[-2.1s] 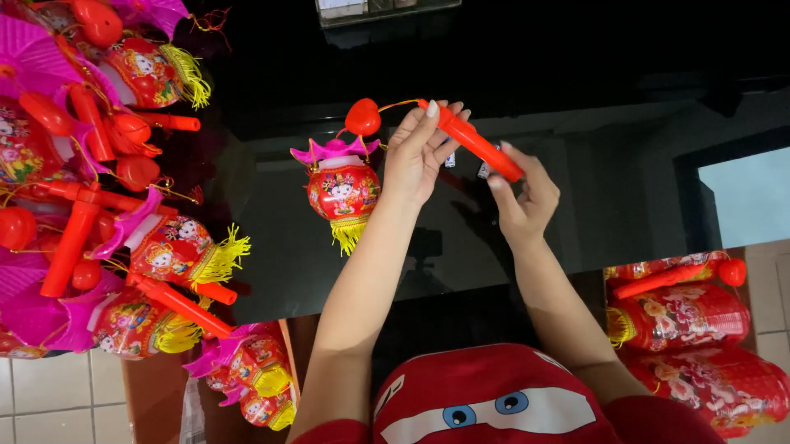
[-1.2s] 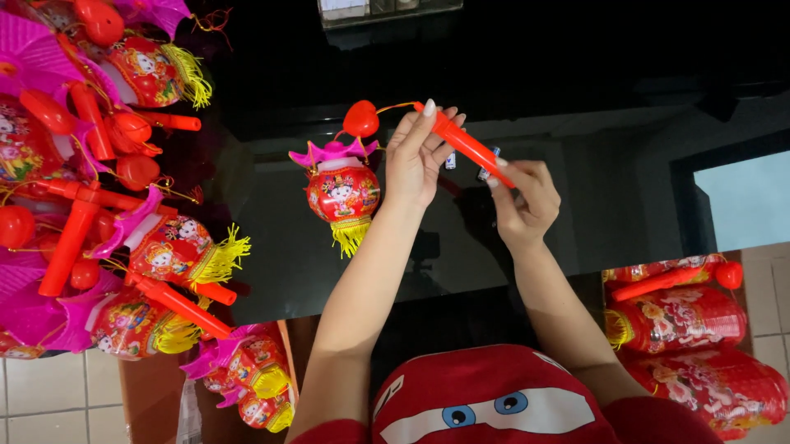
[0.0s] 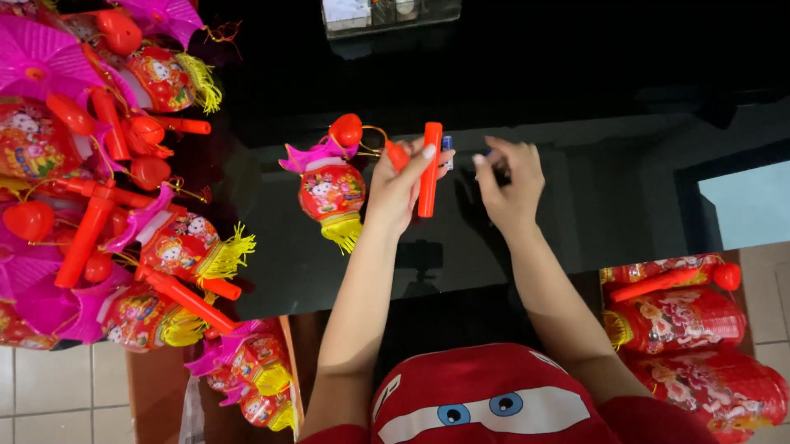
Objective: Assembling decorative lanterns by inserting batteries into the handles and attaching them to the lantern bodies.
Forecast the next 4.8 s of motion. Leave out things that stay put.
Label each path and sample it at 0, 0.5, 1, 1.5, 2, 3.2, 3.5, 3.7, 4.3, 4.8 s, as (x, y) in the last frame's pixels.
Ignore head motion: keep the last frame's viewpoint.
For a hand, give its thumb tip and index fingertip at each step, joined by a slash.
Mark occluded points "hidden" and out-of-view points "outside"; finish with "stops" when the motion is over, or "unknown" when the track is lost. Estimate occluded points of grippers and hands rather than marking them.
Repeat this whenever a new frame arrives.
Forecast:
red lantern with pink roof and yellow tassel: (331, 190) (306, 204) (306, 204) (306, 204) (303, 201) (303, 208) stops
red handle tube: (430, 170) (417, 182) (428, 187) (429, 187) (421, 188) (433, 194) (435, 195) (429, 190) (471, 143) (443, 192)
blue and white battery: (447, 152) (443, 142) (470, 141) (449, 156) hidden hidden hidden hidden hidden hidden
blue and white battery: (481, 165) (481, 165) (481, 165) (481, 165) (478, 171) (475, 165) (458, 165) (448, 156) (490, 98) (417, 169)
left hand: (432, 149)/(412, 151) (417, 172)/(395, 178) (432, 187)/(405, 185) (432, 186)/(397, 187) (420, 186)/(391, 188) (442, 191)/(406, 192) (443, 190)/(409, 191) (431, 180)/(404, 188) (377, 156)/(401, 158) (400, 157)/(409, 153)
right hand: (478, 155)/(486, 140) (439, 150)/(442, 133) (473, 144)/(494, 120) (479, 153)/(466, 115) (477, 166)/(478, 152) (463, 172)/(467, 162) (461, 157)/(434, 131) (470, 170)/(435, 116) (490, 123)/(464, 114) (430, 198)/(432, 172)

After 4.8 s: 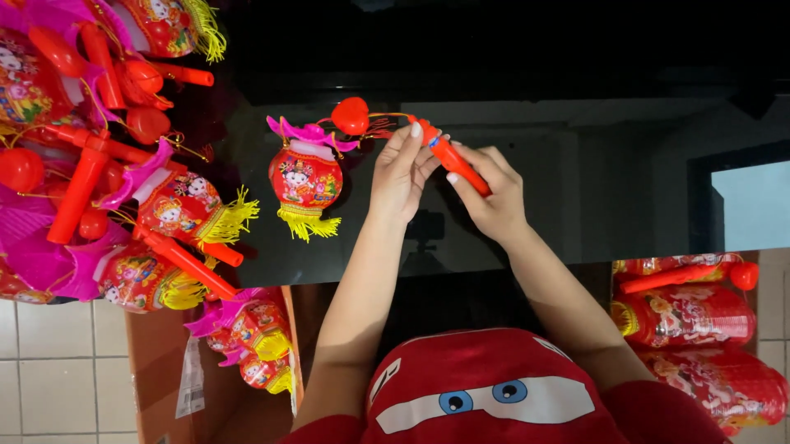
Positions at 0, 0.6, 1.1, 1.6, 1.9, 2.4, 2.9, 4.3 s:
red handle tube: (462, 169) (467, 166) (474, 170) (468, 171) (472, 179) (472, 171) (471, 176) (469, 186)
left hand: (418, 127)/(428, 123) (441, 140)/(438, 132) (442, 145)/(444, 131) (441, 141)/(442, 134) (445, 148)/(449, 131) (442, 143)/(444, 129) (448, 153)/(454, 137) (455, 157)/(459, 144)
right hand: (448, 174)/(452, 145) (464, 162)/(460, 152) (463, 178)/(467, 153) (461, 172)/(466, 153) (476, 172)/(455, 161) (461, 172)/(469, 157) (479, 164)/(463, 162) (456, 195)/(459, 160)

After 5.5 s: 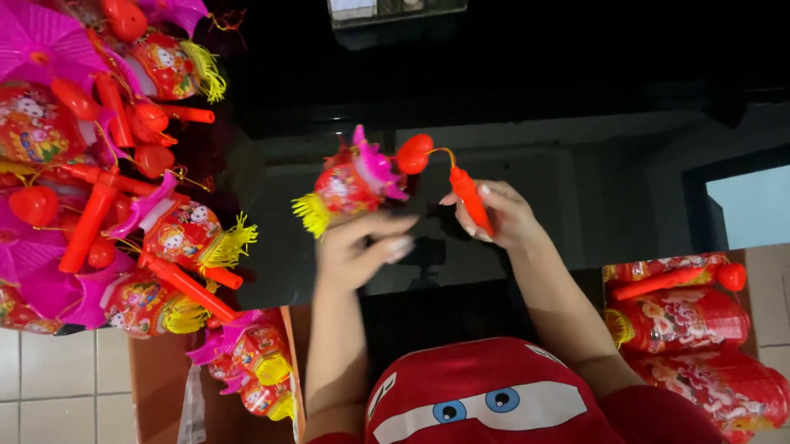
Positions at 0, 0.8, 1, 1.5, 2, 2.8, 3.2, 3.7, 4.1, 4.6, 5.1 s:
red lantern with pink roof and yellow tassel: (349, 183) (404, 184) (391, 181) (392, 181) (395, 206) (400, 183) (403, 181) (403, 178) (405, 179) (410, 181) (434, 195)
red handle tube: (474, 206) (472, 195) (468, 194) (473, 200) (471, 220) (479, 197) (478, 192) (478, 191) (478, 193) (478, 195) (493, 186)
left hand: (407, 242)/(409, 220) (418, 202)/(384, 172) (399, 198)/(373, 171) (402, 220)/(376, 173) (406, 228)/(382, 182) (410, 224)/(382, 178) (411, 218)/(382, 169) (409, 215)/(381, 170) (409, 219)/(382, 170) (413, 222)/(388, 175) (431, 245)/(401, 168)
right hand: (482, 185)/(449, 201) (481, 179)/(454, 194) (475, 185)/(449, 183) (480, 190)/(454, 193) (484, 220)/(451, 209) (491, 187)/(456, 187) (486, 184)/(456, 179) (486, 174)/(456, 172) (484, 177)/(458, 177) (484, 180)/(458, 183) (449, 232)/(480, 156)

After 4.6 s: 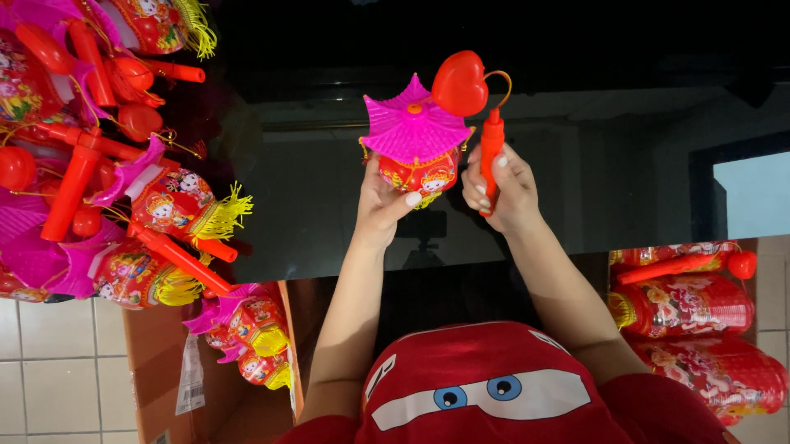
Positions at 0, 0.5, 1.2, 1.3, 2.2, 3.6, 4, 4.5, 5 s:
red lantern with pink roof and yellow tassel: (417, 154) (444, 170) (481, 193) (498, 214) (500, 132) (471, 115) (420, 129) (419, 145) (414, 143)
red handle tube: (490, 171) (507, 162) (529, 136) (523, 136) hidden (523, 133) (495, 165) (531, 154) (526, 176)
left hand: (419, 198)/(394, 147) (438, 224)/(408, 139) (382, 163)/(388, 117) (416, 161)/(430, 118) (414, 153)/(398, 109) (425, 172)/(393, 137) (474, 170)/(415, 111) (438, 200)/(406, 141) (401, 181)/(385, 135)
right hand: (498, 155)/(469, 158) (457, 211)/(495, 128) (476, 189)/(506, 107) (494, 195)/(518, 128) (507, 171)/(528, 88) (474, 141)/(513, 92) (442, 194)/(483, 116) (484, 159)/(501, 122) (503, 183)/(489, 171)

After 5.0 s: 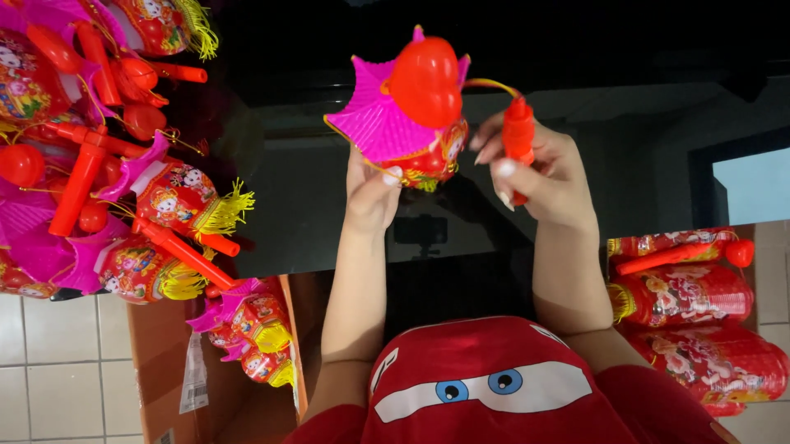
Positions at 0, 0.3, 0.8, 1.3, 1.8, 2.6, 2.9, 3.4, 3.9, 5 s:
red lantern with pink roof and yellow tassel: (410, 133) (415, 138) (442, 131) (456, 123) (436, 130) (405, 136) (414, 147) (454, 171) (436, 178) (328, 195)
red handle tube: (518, 158) (524, 146) (509, 140) (524, 135) (508, 152) (523, 165) (524, 161) (565, 98) (524, 109) (482, 172)
left hand: (398, 171)/(381, 126) (388, 177)/(393, 141) (395, 157)/(393, 126) (429, 161)/(404, 102) (464, 196)/(413, 120) (432, 181)/(383, 122) (439, 183)/(401, 125) (454, 209)/(445, 153) (441, 201)/(428, 170) (482, 204)/(452, 161)
right hand: (496, 165)/(483, 156) (486, 150)/(492, 109) (451, 180)/(478, 99) (466, 175)/(506, 104) (455, 183)/(493, 106) (532, 155)/(499, 126) (540, 147)/(500, 138) (589, 72)/(544, 53) (539, 80)/(503, 64) (489, 146)/(467, 134)

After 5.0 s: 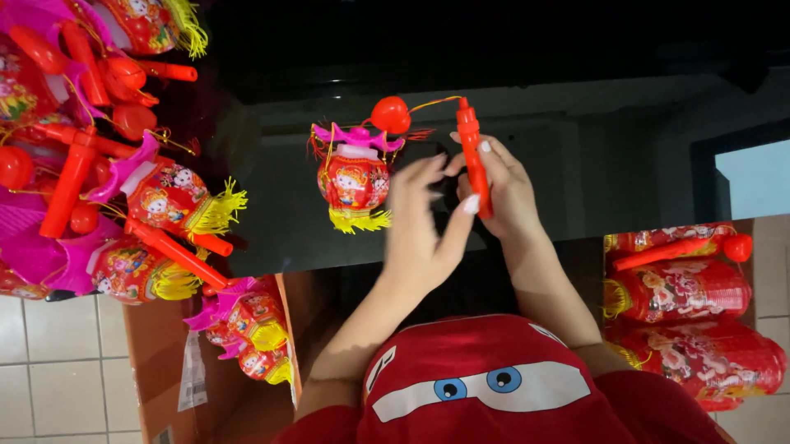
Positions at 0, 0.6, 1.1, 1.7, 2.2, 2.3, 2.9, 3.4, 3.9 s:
red handle tube: (476, 170) (481, 179) (489, 176) (492, 167) (497, 165) (495, 165) (497, 167) (488, 168) (453, 208)
left hand: (474, 204)/(443, 161) (457, 150)/(455, 132) (454, 145)/(463, 128) (448, 140)/(457, 122) (448, 140)/(459, 124) (446, 139)/(456, 124) (447, 139)/(456, 125) (437, 135)/(452, 124) (417, 124)/(439, 120)
right hand: (483, 144)/(461, 132) (495, 184)/(489, 162) (490, 188)/(492, 168) (501, 178)/(508, 158) (509, 176)/(514, 161) (503, 178)/(514, 164) (510, 177)/(506, 160) (491, 186)/(506, 184) (462, 222)/(448, 230)

